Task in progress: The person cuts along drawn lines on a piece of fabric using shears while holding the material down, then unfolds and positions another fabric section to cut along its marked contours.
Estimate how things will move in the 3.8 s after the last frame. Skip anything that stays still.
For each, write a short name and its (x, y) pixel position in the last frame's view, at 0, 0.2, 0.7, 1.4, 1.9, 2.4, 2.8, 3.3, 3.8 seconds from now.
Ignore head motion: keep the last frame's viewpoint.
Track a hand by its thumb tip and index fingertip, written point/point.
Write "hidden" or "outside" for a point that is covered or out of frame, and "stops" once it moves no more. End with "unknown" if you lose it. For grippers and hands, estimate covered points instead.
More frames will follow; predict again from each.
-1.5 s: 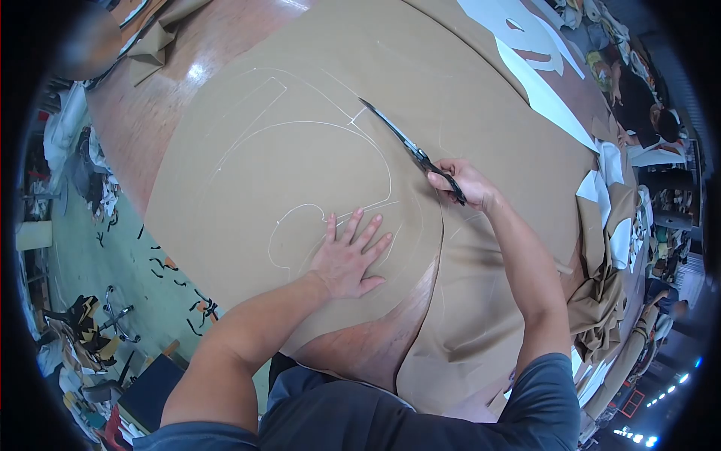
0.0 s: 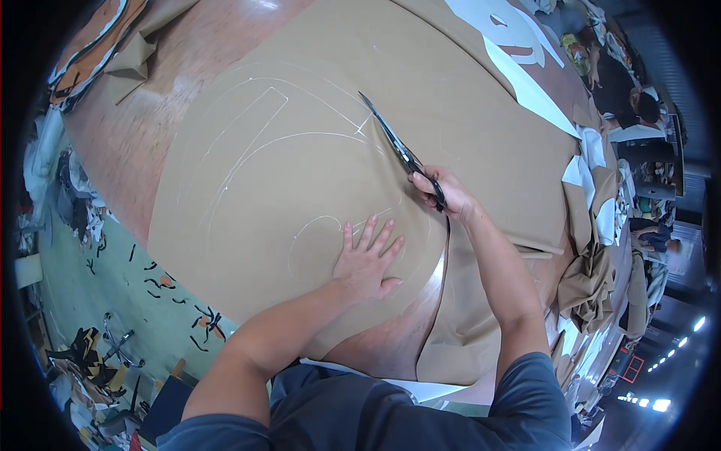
large black-handled shears: (406, 154) (407, 153) (402, 151) (408, 144) (409, 143) (408, 139) (405, 136) (391, 123) (391, 122)
left hand: (398, 279)/(399, 238) (390, 277)/(392, 240) (377, 278)/(385, 246) (302, 220)/(291, 181) unknown
right hand: (411, 175)/(412, 183) (413, 172)/(415, 180) (406, 171)/(408, 181) (414, 162)/(421, 170) (417, 160)/(419, 170) (418, 159)/(425, 165) (415, 154)/(423, 163) (400, 138)/(412, 149) (400, 140)/(411, 147)

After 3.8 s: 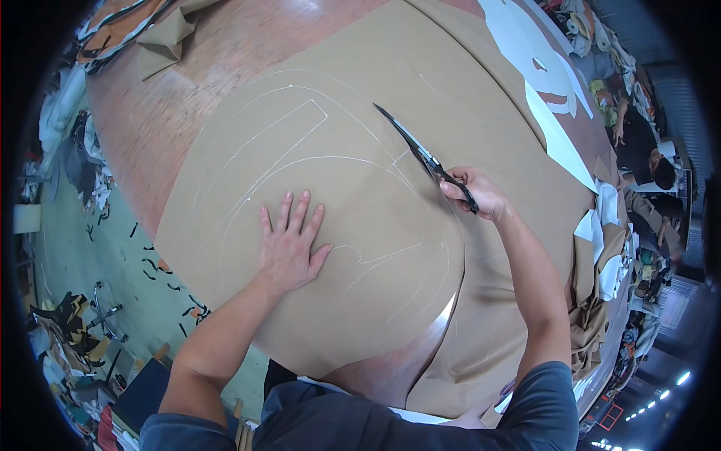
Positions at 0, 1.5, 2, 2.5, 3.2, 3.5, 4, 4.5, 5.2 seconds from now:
large black-handled shears: (430, 162) (418, 144) (405, 129) (408, 126) (403, 116) (397, 111) (399, 106) (398, 104) (382, 90)
right hand: (438, 184)/(445, 190) (424, 167)/(434, 171) (411, 149)/(421, 155) (415, 148)/(425, 150) (413, 138)/(422, 141) (405, 131)/(418, 135) (410, 129)/(422, 128) (411, 124)/(419, 125) (394, 108)/(405, 109)

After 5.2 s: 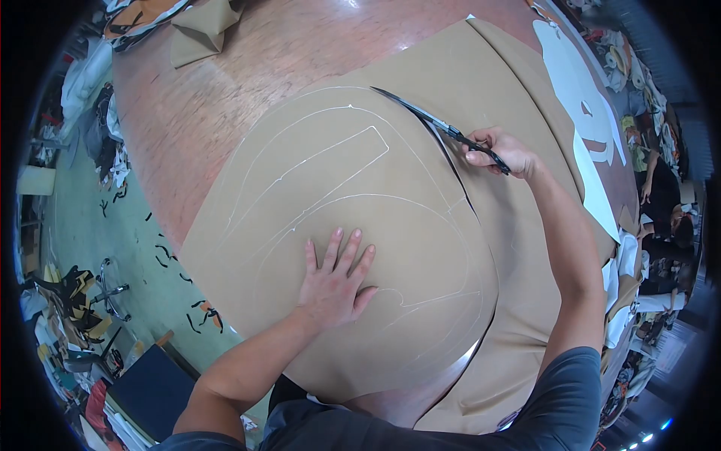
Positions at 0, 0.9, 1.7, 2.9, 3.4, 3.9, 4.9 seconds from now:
large black-handled shears: (451, 132) (476, 163) (469, 313) (592, 221) (429, 330) (420, 296) (417, 291)
tan fabric piece with white outlines: (342, 245) (348, 245) (288, 228) (291, 208) (285, 227) (277, 229) (277, 229)
large tan fabric sheet: (523, 216) (563, 223) (550, 316) (538, 277) (536, 306) stops
left hand: (372, 291)/(370, 248) (375, 293)/(375, 249) (282, 283)/(296, 258) (323, 186)/(326, 141) (347, 228)/(358, 194) (353, 229)/(359, 190) (354, 230)/(358, 190)
right hand: (464, 158)/(469, 155) (483, 204)/(496, 171) (454, 358)/(480, 338) (567, 237)/(578, 239) (416, 369)/(423, 347) (409, 329)/(409, 318) (404, 319)/(402, 313)

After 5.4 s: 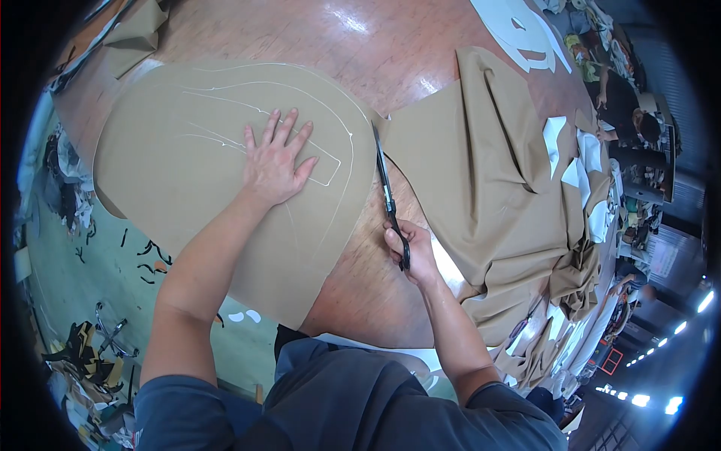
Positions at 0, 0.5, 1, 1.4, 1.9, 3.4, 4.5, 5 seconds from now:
large black-handled shears: (389, 201) (394, 199) (400, 199) (403, 197) (404, 184) (401, 172) (398, 155) (398, 145)
right hand: (385, 229)/(384, 227) (389, 230)/(391, 227) (397, 230)/(399, 226) (404, 229)/(403, 224) (407, 215)/(406, 212) (401, 201)/(406, 199) (402, 185)/(408, 184) (404, 174)/(411, 174)

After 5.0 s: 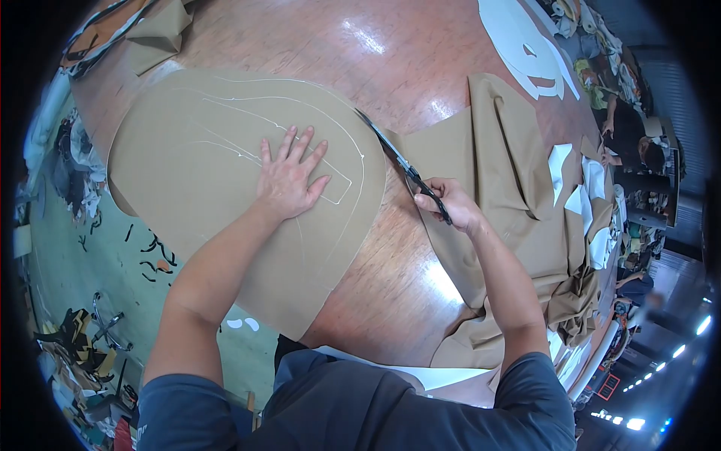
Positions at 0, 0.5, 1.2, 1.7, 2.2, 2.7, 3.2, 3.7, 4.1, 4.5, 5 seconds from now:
large black-handled shears: (408, 169) (413, 167) (416, 165) (405, 150) (406, 150) (406, 151) (394, 136) (392, 133) (397, 131) (392, 124) (384, 116)
right hand: (412, 198)/(419, 198) (418, 197)/(424, 192) (423, 195)/(431, 191) (410, 176)/(416, 173) (411, 178)/(419, 174) (412, 179)/(419, 174) (401, 161)/(409, 158) (399, 159)/(409, 155) (405, 159)/(414, 154) (403, 149)/(409, 144) (394, 141)/(401, 136)

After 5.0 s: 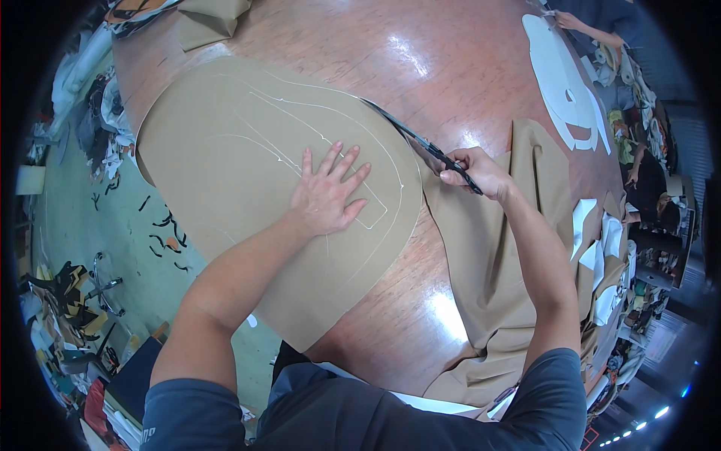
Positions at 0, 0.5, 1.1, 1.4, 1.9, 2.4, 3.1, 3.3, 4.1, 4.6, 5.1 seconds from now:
large black-handled shears: (433, 150) (433, 146) (422, 134) (422, 134) (423, 133) (462, 161) (515, 216) (535, 259) (457, 273) (508, 346) (465, 363)
tan fabric piece with white outlines: (282, 200) (282, 200) (282, 200) (282, 200) (282, 200) (281, 196) (295, 205) (307, 213) (304, 212) (353, 249) (356, 236)
large tan fabric sheet: (506, 251) (506, 251) (506, 251) (506, 251) (506, 251) (506, 251) (554, 260) (558, 292) (551, 307) (558, 333) (544, 335)
right hand: (438, 178)/(444, 173) (441, 174)/(446, 167) (431, 163)/(437, 155) (430, 164)/(439, 156) (432, 165)/(441, 159) (462, 194)/(473, 189) (500, 242)/(518, 235) (515, 289)/(531, 285) (447, 286)/(439, 295) (500, 344)/(497, 354) (441, 375)/(456, 376)

